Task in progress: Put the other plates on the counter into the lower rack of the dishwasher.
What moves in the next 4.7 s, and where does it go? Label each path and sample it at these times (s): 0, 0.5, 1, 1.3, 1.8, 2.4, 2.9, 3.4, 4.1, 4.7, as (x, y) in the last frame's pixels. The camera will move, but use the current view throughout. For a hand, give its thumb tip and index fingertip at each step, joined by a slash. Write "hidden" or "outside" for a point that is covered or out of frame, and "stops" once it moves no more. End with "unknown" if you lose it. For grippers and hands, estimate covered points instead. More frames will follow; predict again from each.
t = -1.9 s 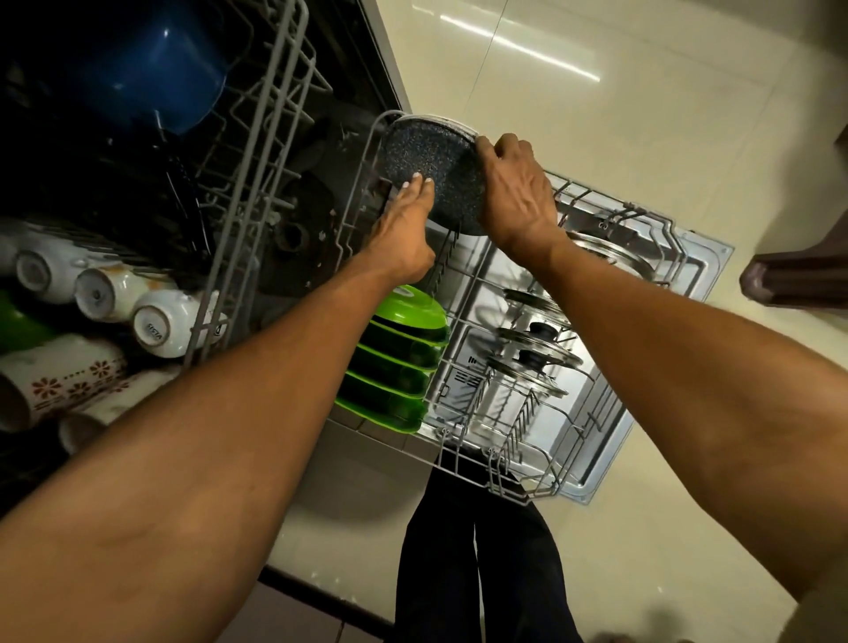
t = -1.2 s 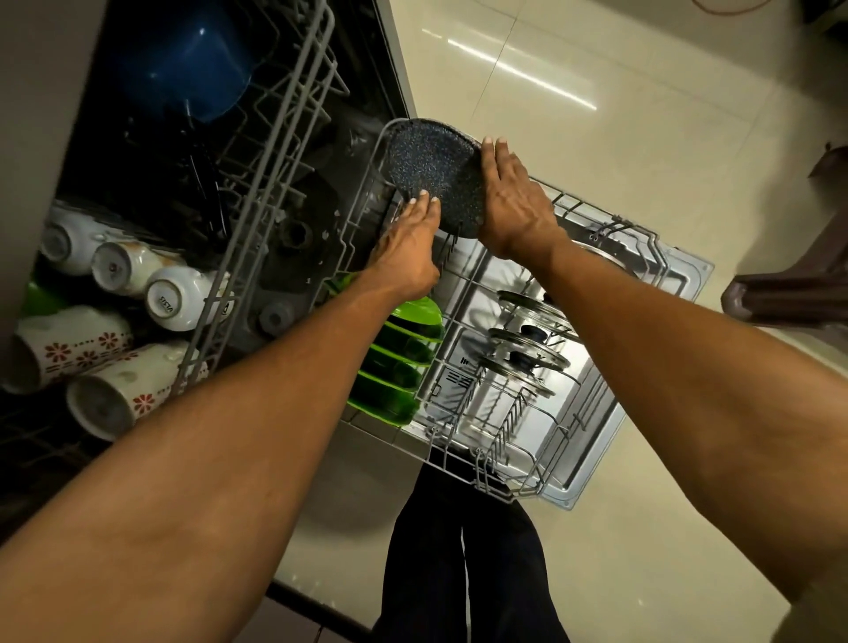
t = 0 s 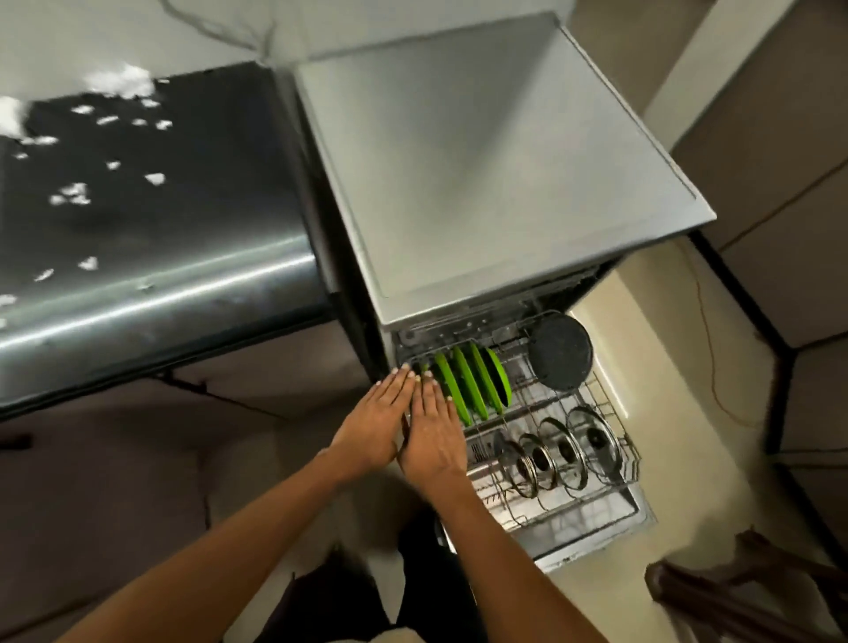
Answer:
tan speckled plate: hidden outside outside outside outside outside outside outside outside (113, 266)
left hand: (399, 423)/(412, 373) (168, 491)/(134, 429) outside outside outside outside outside outside outside (39, 311)/(89, 287)
right hand: (401, 432)/(422, 373) (178, 485)/(155, 412) outside outside outside outside outside outside outside (155, 329)/(136, 290)

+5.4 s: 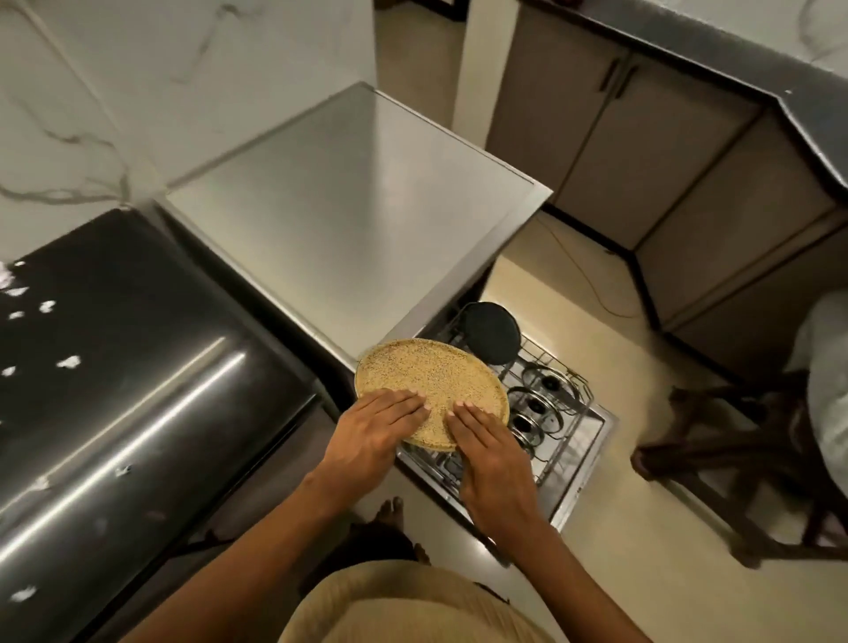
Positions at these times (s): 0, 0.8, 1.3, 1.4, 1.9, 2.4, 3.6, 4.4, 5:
tan speckled plate: (431, 390) (507, 376) (512, 338) (510, 334) (489, 341) stops
left hand: (405, 419)/(426, 409) (472, 377)/(503, 374) (493, 320)/(505, 320) (490, 317)/(503, 315) (477, 341)/(490, 313) (471, 346)/(478, 311) (482, 358)/(490, 329) (470, 402)/(475, 354) (306, 522)/(272, 463)
right hand: (462, 460)/(451, 416) (539, 420)/(528, 384) (548, 348)/(538, 341) (543, 345)/(534, 337) (516, 351)/(509, 343) (500, 346)/(493, 341) (502, 360)/(509, 336) (487, 393)/(492, 358) (325, 498)/(305, 445)

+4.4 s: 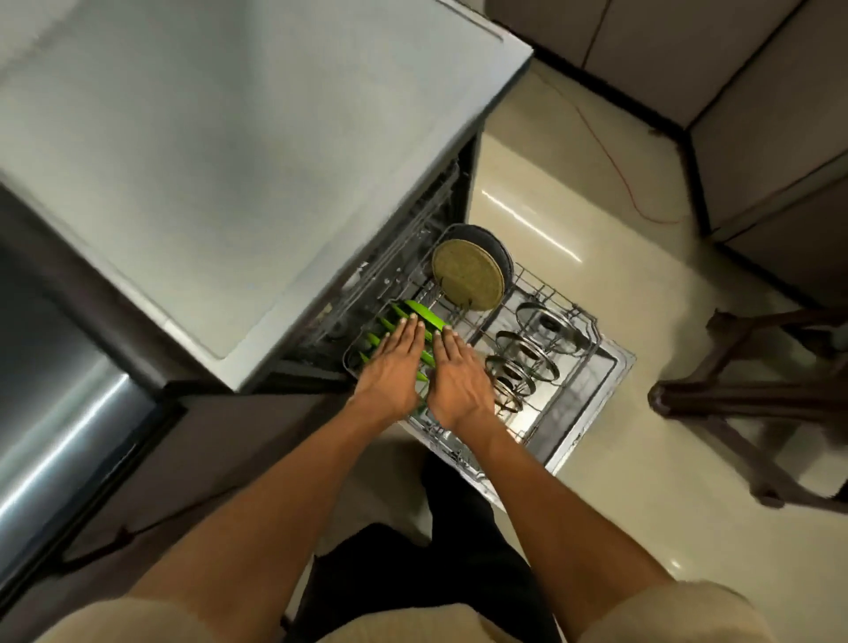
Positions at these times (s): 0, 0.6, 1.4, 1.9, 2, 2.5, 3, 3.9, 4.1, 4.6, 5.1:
left hand: (411, 382)/(417, 318) (128, 599)/(44, 549) outside outside outside outside outside outside outside outside outside
right hand: (430, 372)/(439, 324) (150, 569)/(108, 509) outside outside outside outside outside outside outside outside outside

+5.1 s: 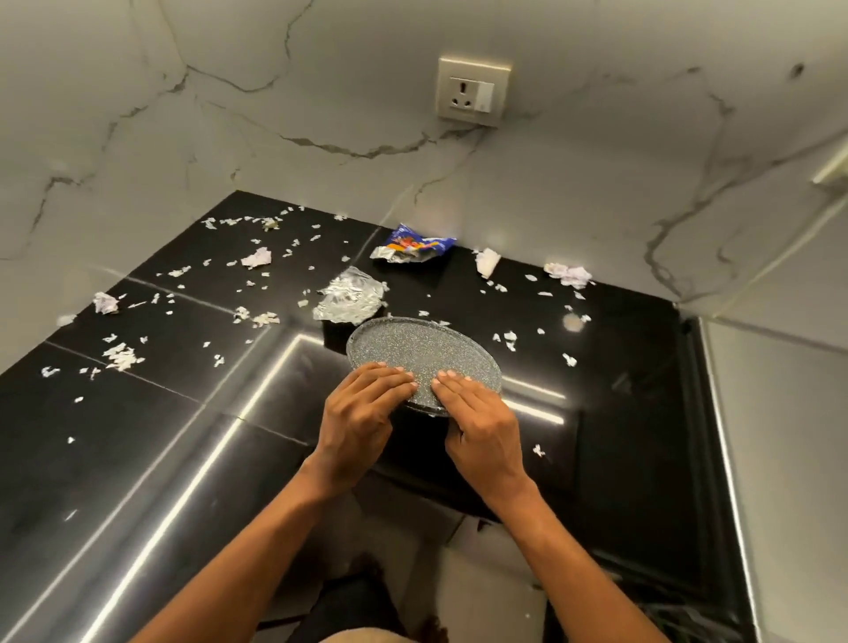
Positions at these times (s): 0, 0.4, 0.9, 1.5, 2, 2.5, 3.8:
grey speckled plate: (424, 361) (524, 444) outside outside outside outside outside
left hand: (379, 395)/(410, 382) (471, 463)/(503, 467) outside outside outside outside outside
right hand: (464, 413)/(437, 382) (549, 530)/(533, 480) outside outside outside outside outside

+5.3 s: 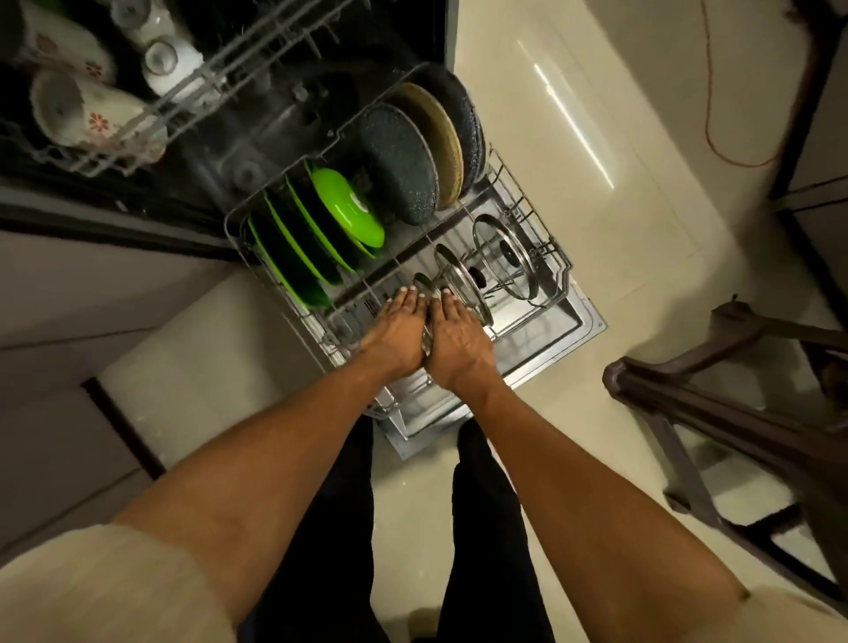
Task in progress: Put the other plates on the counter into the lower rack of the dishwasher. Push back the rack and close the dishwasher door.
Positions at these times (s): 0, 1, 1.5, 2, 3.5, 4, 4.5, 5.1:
lower dishwasher wire rack: (404, 245) (404, 245) (404, 245) (398, 248) (298, 115) (305, 120) stops
left hand: (425, 342)/(419, 287) (477, 431)/(446, 384) (468, 358)/(470, 351) (433, 350)/(441, 344) (292, 139)/(296, 134) (331, 222)/(334, 215) (434, 375)/(437, 370) (482, 444)/(476, 438)
right hand: (417, 347)/(435, 289) (493, 398)/(493, 361) (484, 351)/(482, 355) (482, 320)/(473, 335) (317, 110)/(314, 111) (379, 180)/(372, 181) (473, 327)/(463, 332) (550, 366)/(532, 384)

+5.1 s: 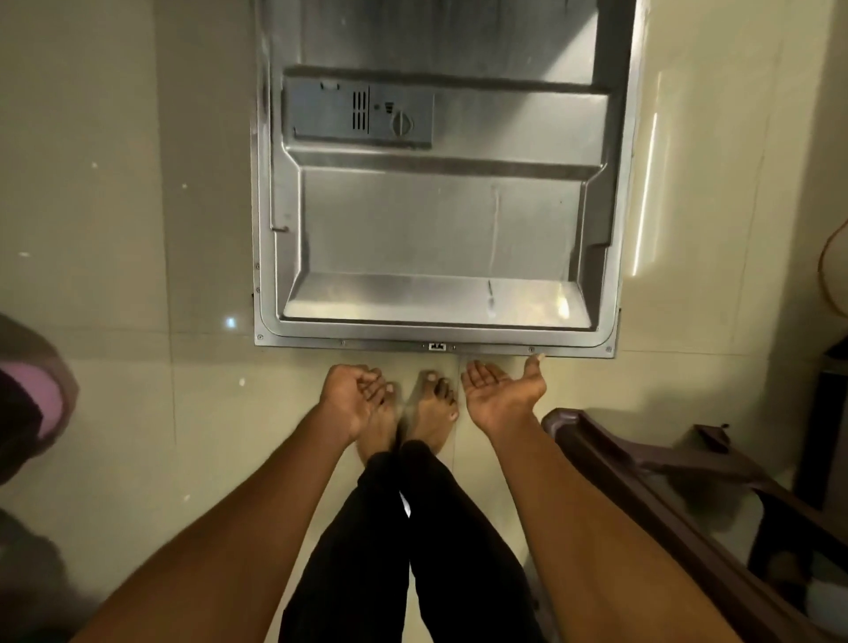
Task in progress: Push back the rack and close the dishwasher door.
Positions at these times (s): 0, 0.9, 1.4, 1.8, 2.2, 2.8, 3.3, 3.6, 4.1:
steel dishwasher door: (444, 139) (449, 126) outside outside hidden hidden hidden hidden hidden
left hand: (372, 387)/(372, 373) (344, 406)/(343, 366) (260, 310)/(276, 233) unknown
right hand: (526, 351)/(482, 363) (529, 390)/(501, 369) (620, 304)/(622, 269) unknown

